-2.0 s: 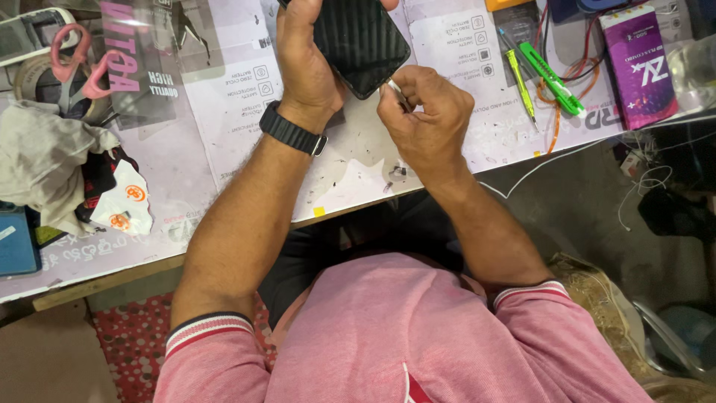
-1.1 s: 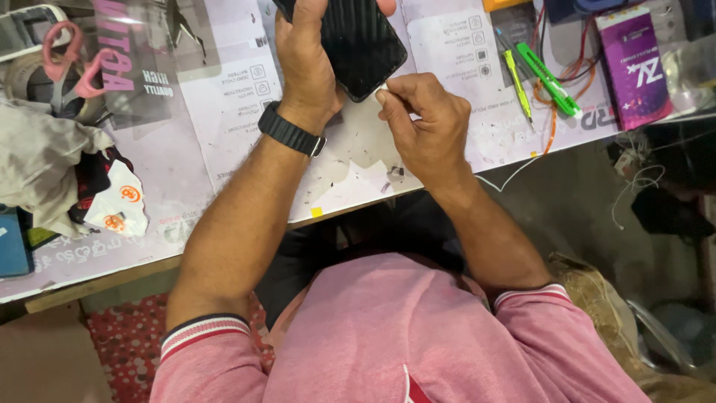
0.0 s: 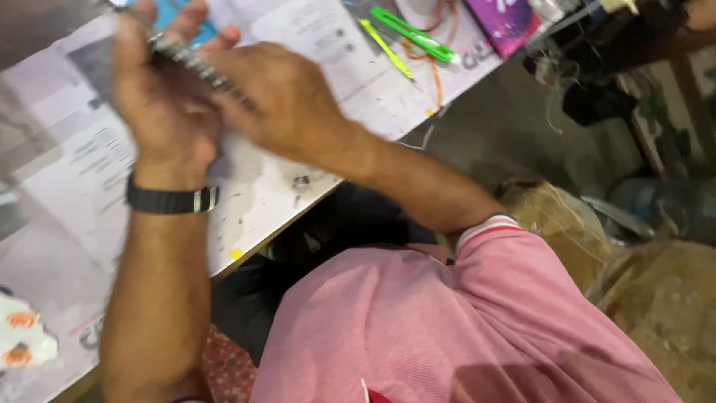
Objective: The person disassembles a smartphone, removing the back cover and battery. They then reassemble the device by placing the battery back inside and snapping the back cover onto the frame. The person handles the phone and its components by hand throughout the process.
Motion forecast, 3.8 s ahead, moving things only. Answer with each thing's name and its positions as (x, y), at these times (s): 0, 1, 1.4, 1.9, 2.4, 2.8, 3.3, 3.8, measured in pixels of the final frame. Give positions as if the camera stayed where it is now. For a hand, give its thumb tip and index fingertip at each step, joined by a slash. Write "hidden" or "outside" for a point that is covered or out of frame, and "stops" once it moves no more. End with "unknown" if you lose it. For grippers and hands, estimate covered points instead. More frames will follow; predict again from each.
black smartphone without back cover: (185, 58) (198, 41) (210, 33) (229, 61) (230, 53) (245, 55) (252, 56) (254, 52)
white charging cable: (418, 146) (342, 153) (346, 142) (328, 150) (325, 148) (337, 148) stops
left hand: (114, 34)/(155, 14) (159, 42)/(195, 1) (198, 52)/(202, 1) (196, 60)/(196, 3) (193, 44)/(191, 18) (187, 51)/(204, 15) (203, 52)/(207, 15) (212, 42)/(216, 27)
right hand: (214, 96)/(203, 49) (279, 123)/(251, 47) (286, 117)/(251, 45) (278, 122)/(234, 49) (286, 76)/(229, 55) (282, 50)/(250, 52) (281, 52)/(264, 64) (279, 56)/(253, 43)

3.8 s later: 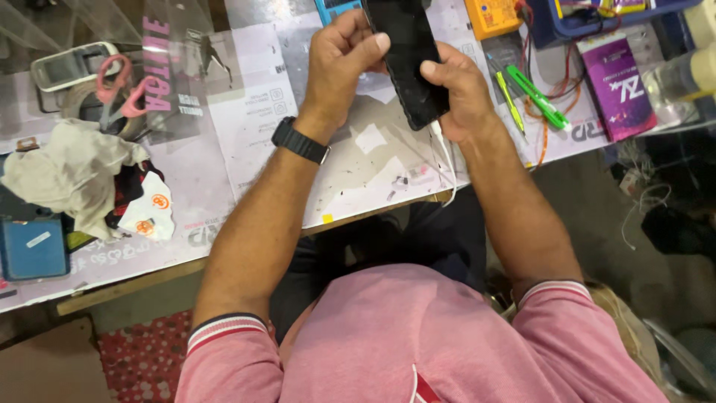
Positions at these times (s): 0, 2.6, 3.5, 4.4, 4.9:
black smartphone without back cover: (407, 56) (387, 72) (371, 69) stops
white charging cable: (446, 154) (440, 160) (411, 167) (415, 169) (411, 164)
right hand: (426, 65)/(405, 49) (408, 71)/(395, 60) (372, 102)/(381, 28) (378, 134)/(383, 65) (392, 128)/(454, 24)

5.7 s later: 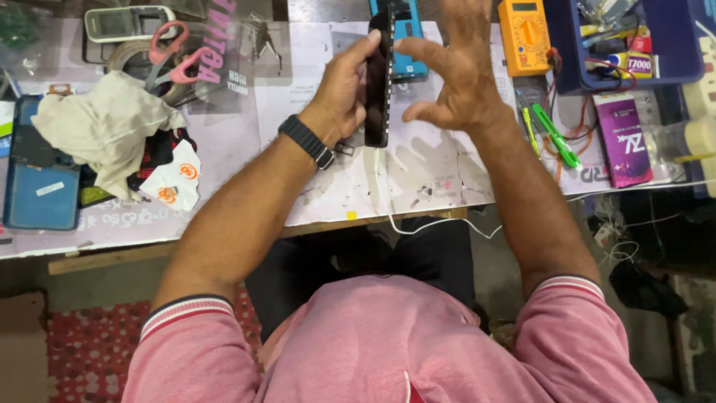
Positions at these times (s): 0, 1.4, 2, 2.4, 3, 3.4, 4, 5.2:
black smartphone without back cover: (379, 78) (361, 80) (358, 71) (364, 75) (368, 69) (358, 70) (362, 76) (365, 76)
white charging cable: (378, 179) (365, 186) (370, 179) (377, 180) (385, 171) (379, 174) (370, 180) (369, 181)
left hand: (373, 33)/(395, 45) (326, 21)/(395, 50) (325, 12)/(373, 53) (334, 12)/(374, 57) (338, 11)/(384, 51) (329, 15)/(373, 55) (341, 20)/(371, 65) (346, 20)/(372, 63)
right hand: (401, 117)/(401, 47) (412, 187)/(386, 60) (396, 87)/(403, 59) (388, 61)/(385, 48) outside (473, 14)/outside (384, 80)/(374, 67) (377, 47)/(375, 37)

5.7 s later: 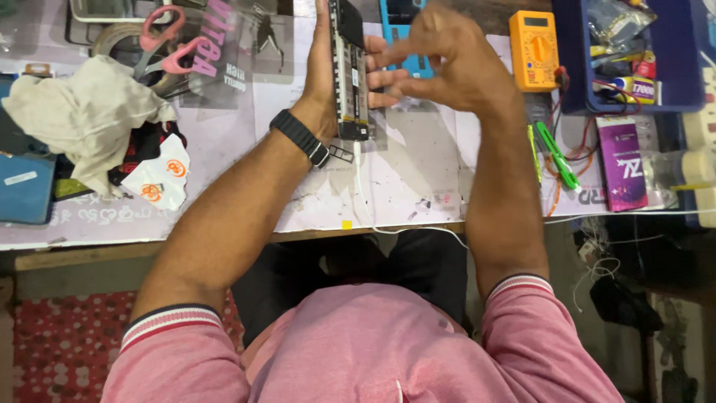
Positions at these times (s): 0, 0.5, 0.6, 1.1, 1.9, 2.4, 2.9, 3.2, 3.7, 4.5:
black smartphone without back cover: (350, 69) (352, 69) (353, 65) (366, 64) (359, 70) (366, 74) (377, 69) (379, 75) (354, 75) (410, 37)
white charging cable: (359, 176) (358, 177) (358, 172) (369, 173) (363, 174) (367, 180) (371, 181) (366, 183) (354, 182) (457, 143)
left hand: (315, 3)/(386, 45) (319, 2)/(388, 40) (321, 3)/(390, 37) outside/(403, 42) outside/(393, 41) (346, 6)/(380, 51) (362, 7)/(388, 51) (367, 11)/(391, 58) outside/(395, 47) (355, 5)/(382, 8)
right hand: (392, 88)/(390, 47) (416, 78)/(415, 11) (461, 44)/(423, 12) (407, 64)/(414, 46) (379, 89)/(385, 40) (409, 48)/(411, 37) (389, 76)/(382, 58) (396, 58)/(391, 33) (395, 78)/(408, 37) (433, 48)/(413, 31)

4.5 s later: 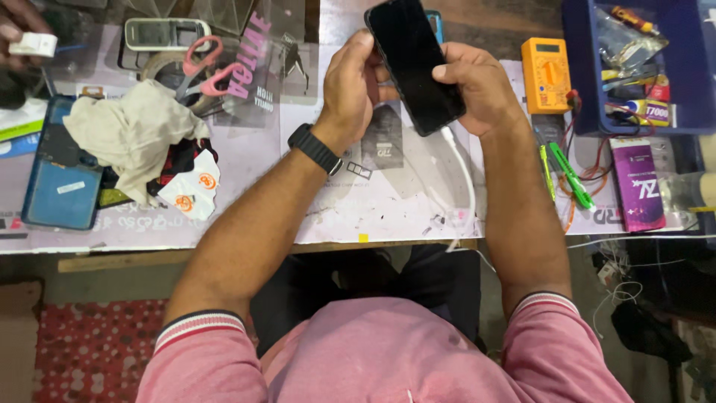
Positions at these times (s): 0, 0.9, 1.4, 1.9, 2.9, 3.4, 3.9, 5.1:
black smartphone without back cover: (415, 66) (408, 75) (424, 70) (434, 67) (429, 67) (431, 61) (428, 62) (409, 76)
white charging cable: (462, 161) (431, 175) (468, 169) (480, 166) (478, 164) (479, 161) (471, 165) (434, 173)
left hand: (365, 39)/(390, 41) (393, 60)/(399, 50) (384, 56)/(381, 38) (408, 59)/(410, 41) (344, 8)/(335, 31) outside (387, 35)/(396, 41) (380, 51)/(381, 61)
right hand: (437, 75)/(419, 60) (427, 61)/(414, 68) (443, 48)/(417, 67) (447, 46)/(428, 71) (445, 39)/(414, 61) (449, 36)/(416, 54) (449, 32)/(416, 47) (424, 82)/(406, 45)

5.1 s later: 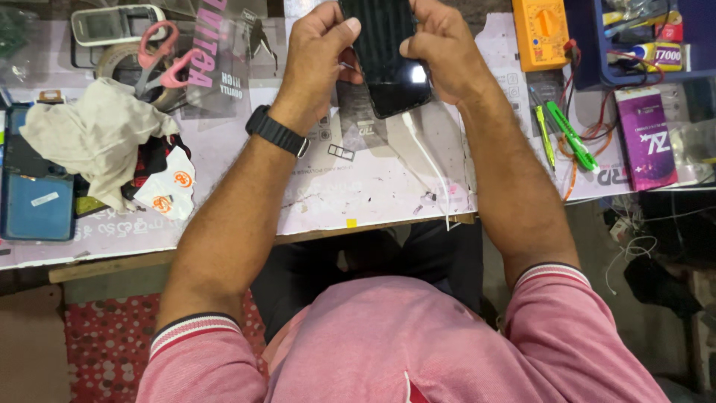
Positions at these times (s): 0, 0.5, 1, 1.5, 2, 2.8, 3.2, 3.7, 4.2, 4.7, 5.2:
black smartphone without back cover: (388, 47) (380, 66) (373, 82) (361, 84) (359, 55) (344, 39) (335, 42) (332, 44) (368, 31) (392, 25) (423, 26)
white charging cable: (424, 150) (413, 152) (402, 154) (371, 164) (374, 157) (345, 163) (339, 163) (329, 159) (399, 140) (471, 120) (496, 115)

